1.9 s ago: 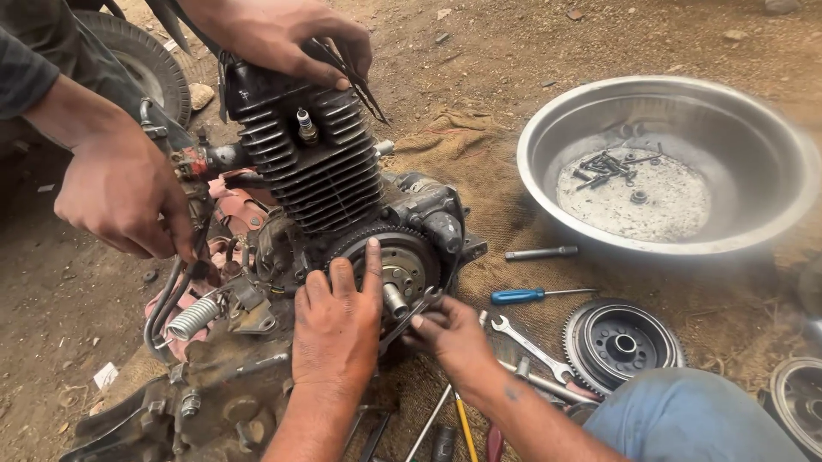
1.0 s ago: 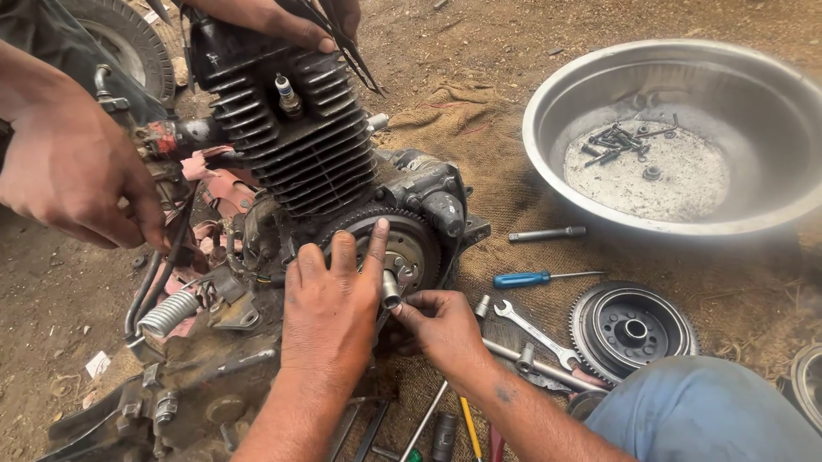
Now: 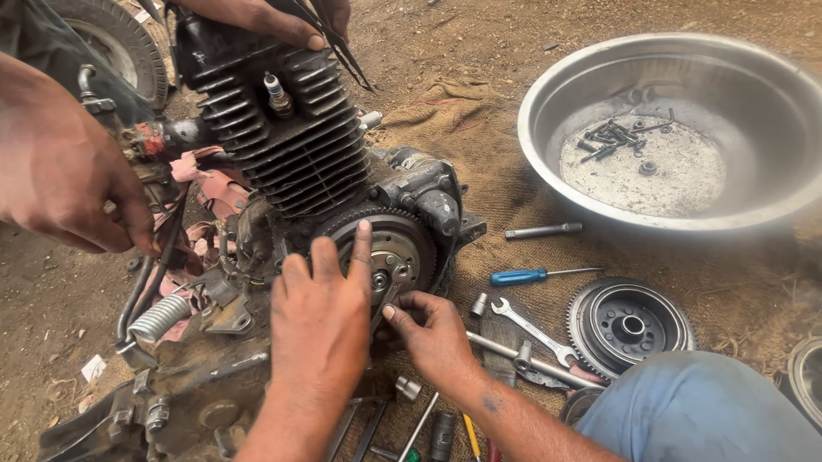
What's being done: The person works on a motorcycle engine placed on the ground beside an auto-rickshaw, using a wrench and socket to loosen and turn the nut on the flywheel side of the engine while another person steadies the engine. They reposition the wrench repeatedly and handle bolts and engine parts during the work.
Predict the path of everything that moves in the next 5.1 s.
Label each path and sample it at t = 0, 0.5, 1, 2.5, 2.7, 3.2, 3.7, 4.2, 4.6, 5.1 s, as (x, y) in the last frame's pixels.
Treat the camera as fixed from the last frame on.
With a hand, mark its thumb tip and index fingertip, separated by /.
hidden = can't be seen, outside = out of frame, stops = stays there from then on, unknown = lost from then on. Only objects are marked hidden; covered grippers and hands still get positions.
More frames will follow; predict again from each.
dark open-ended wrench: (387, 302) (390, 312) (386, 308) (386, 297) (383, 298) (384, 295) (382, 294) (391, 300) (420, 268) (390, 329)
left hand: (342, 293)/(357, 223) (338, 282)/(359, 219) (346, 294)/(359, 218) (334, 294)/(347, 223) (335, 293)/(348, 222) (345, 295)/(351, 218) (344, 294)/(349, 218) (335, 292)/(348, 227) (334, 293)/(348, 225) (325, 270)/(335, 213)
right hand: (387, 307)/(380, 313) (392, 316)/(388, 312) (387, 315)/(383, 313) (387, 304)/(382, 312) (386, 302)/(380, 311) (384, 308)/(377, 313) (386, 303)/(388, 307) (392, 287)/(396, 294) (427, 277)/(427, 268) (425, 331)/(378, 309)

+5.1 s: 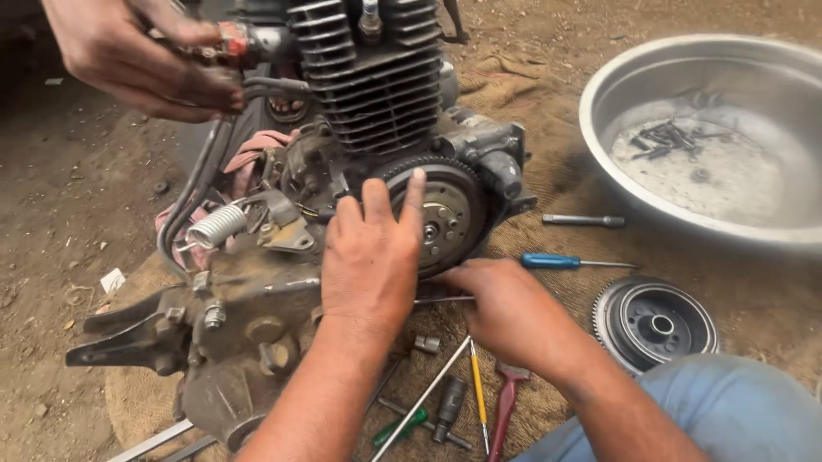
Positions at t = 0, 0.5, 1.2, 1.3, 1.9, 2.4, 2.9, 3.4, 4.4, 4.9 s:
dark open-ended wrench: (439, 300) (423, 265) (424, 252) (423, 257) (436, 275) (440, 270) (445, 266) (453, 266) (458, 271) (458, 263)
left hand: (389, 229)/(409, 171) (386, 238)/(405, 175) (394, 240)/(408, 180) (392, 237)/(409, 178) (400, 243)/(417, 178) (410, 234)/(432, 176) (401, 244)/(428, 181) (408, 248)/(429, 186) (406, 260)/(423, 186) (396, 253)/(421, 187)
right hand: (476, 307)/(429, 278) (444, 257)/(440, 252) (435, 262)/(437, 260) (438, 258)/(437, 257) (444, 270)/(439, 262) (445, 267)/(445, 264) (447, 264)/(451, 257) (446, 264)/(452, 257) (430, 285)/(452, 259) (447, 269)/(448, 259)

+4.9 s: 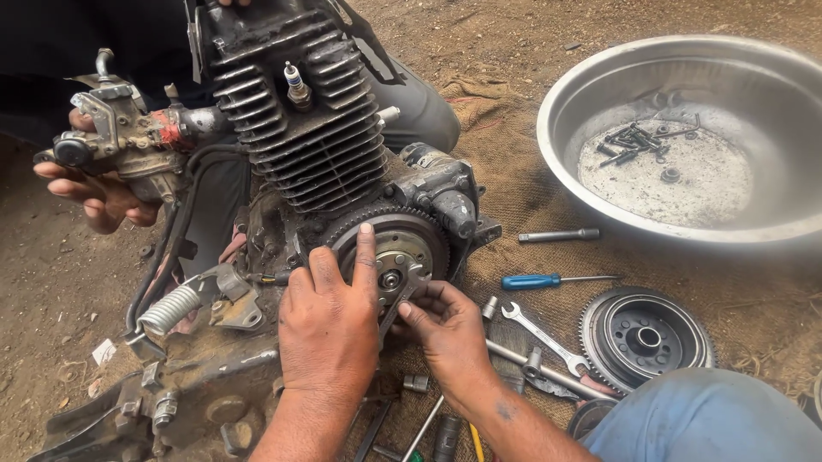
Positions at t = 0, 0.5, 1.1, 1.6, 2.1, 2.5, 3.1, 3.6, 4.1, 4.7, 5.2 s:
dark open-ended wrench: (396, 307) (393, 313) (391, 307) (390, 310) (355, 318) (355, 318) (355, 318) hidden hidden hidden hidden
short chrome socket: (416, 384) (416, 384) (416, 384) (416, 384) (416, 384) (420, 374) (376, 288) (378, 284) (387, 295) (398, 302) (400, 299)
chrome sliding T-handle bar: (546, 372) (546, 372) (546, 372) (546, 372) (546, 372) (546, 372) (546, 372) (546, 372) (546, 372) (516, 370) (520, 345)
left hand: (345, 297)/(360, 229) (348, 298)/(360, 229) (355, 290)/(366, 224) (346, 290)/(366, 221) (331, 294)/(345, 231) (435, 386)/(417, 350) (457, 378)/(438, 339) (370, 344)/(342, 292) (376, 316)/(354, 294) (388, 320)/(366, 301) (392, 317)/(372, 299)
right hand: (405, 303)/(406, 291) (401, 309)/(403, 296) (399, 311)/(404, 304) (414, 306)/(418, 298) (445, 369)/(440, 357) (419, 380)/(423, 369) (359, 317)/(359, 286) (371, 325)/(351, 289) (545, 364)/(534, 350) (547, 373)/(553, 372) (551, 373)/(549, 361)

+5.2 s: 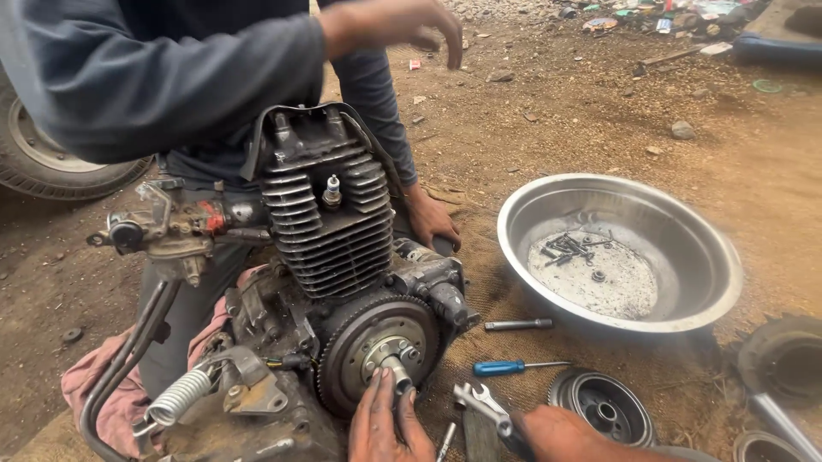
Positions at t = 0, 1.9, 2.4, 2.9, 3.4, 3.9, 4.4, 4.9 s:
short chrome socket: (397, 376) (392, 378) (393, 384) (392, 389) (386, 388) (389, 379) stops
chrome sliding T-handle bar: (501, 418) hidden (625, 425) stops
small steel-headed hammer: hidden (489, 391) (420, 409) (432, 428) (400, 418) (409, 407) (419, 422) (430, 439)
left hand: (403, 392)/(383, 375) (422, 82)/(409, 80) (407, 389)/(387, 377) (400, 403)/(386, 374) (399, 391)/(380, 375) (405, 392)/(385, 371) (406, 381)/(381, 370) (408, 383)/(384, 370)
right hand: (529, 444)/(525, 433) (468, 446)/(469, 434) (454, 426)/(450, 400) (461, 421)/(453, 392) (452, 431)/(454, 405) (453, 423)/(456, 399) (454, 423)/(455, 402) (454, 416)/(459, 396)

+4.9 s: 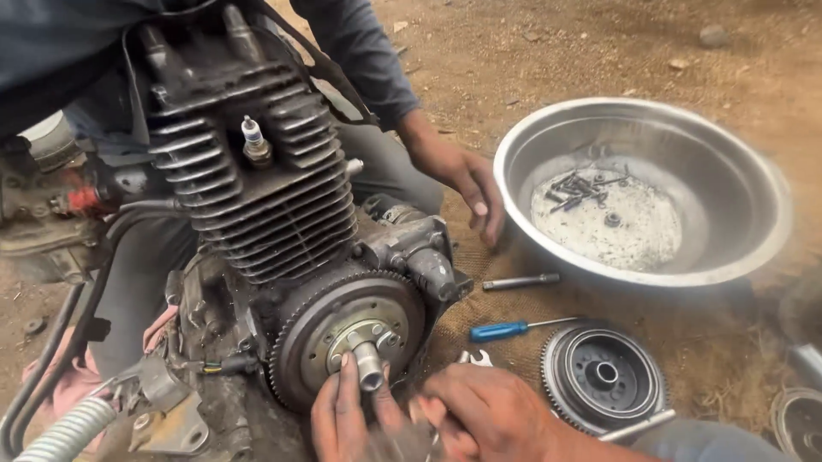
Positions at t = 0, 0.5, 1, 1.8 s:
small steel-headed hammer: (401, 444) (401, 438) (389, 389) (402, 405)
left hand: (378, 375)/(345, 365) (368, 375)/(339, 364) (381, 387)/(349, 360) (396, 374)/(350, 358)
right hand: (429, 414)/(436, 389) (436, 421)/(429, 394) (434, 413)/(426, 381) (444, 400)/(438, 385)

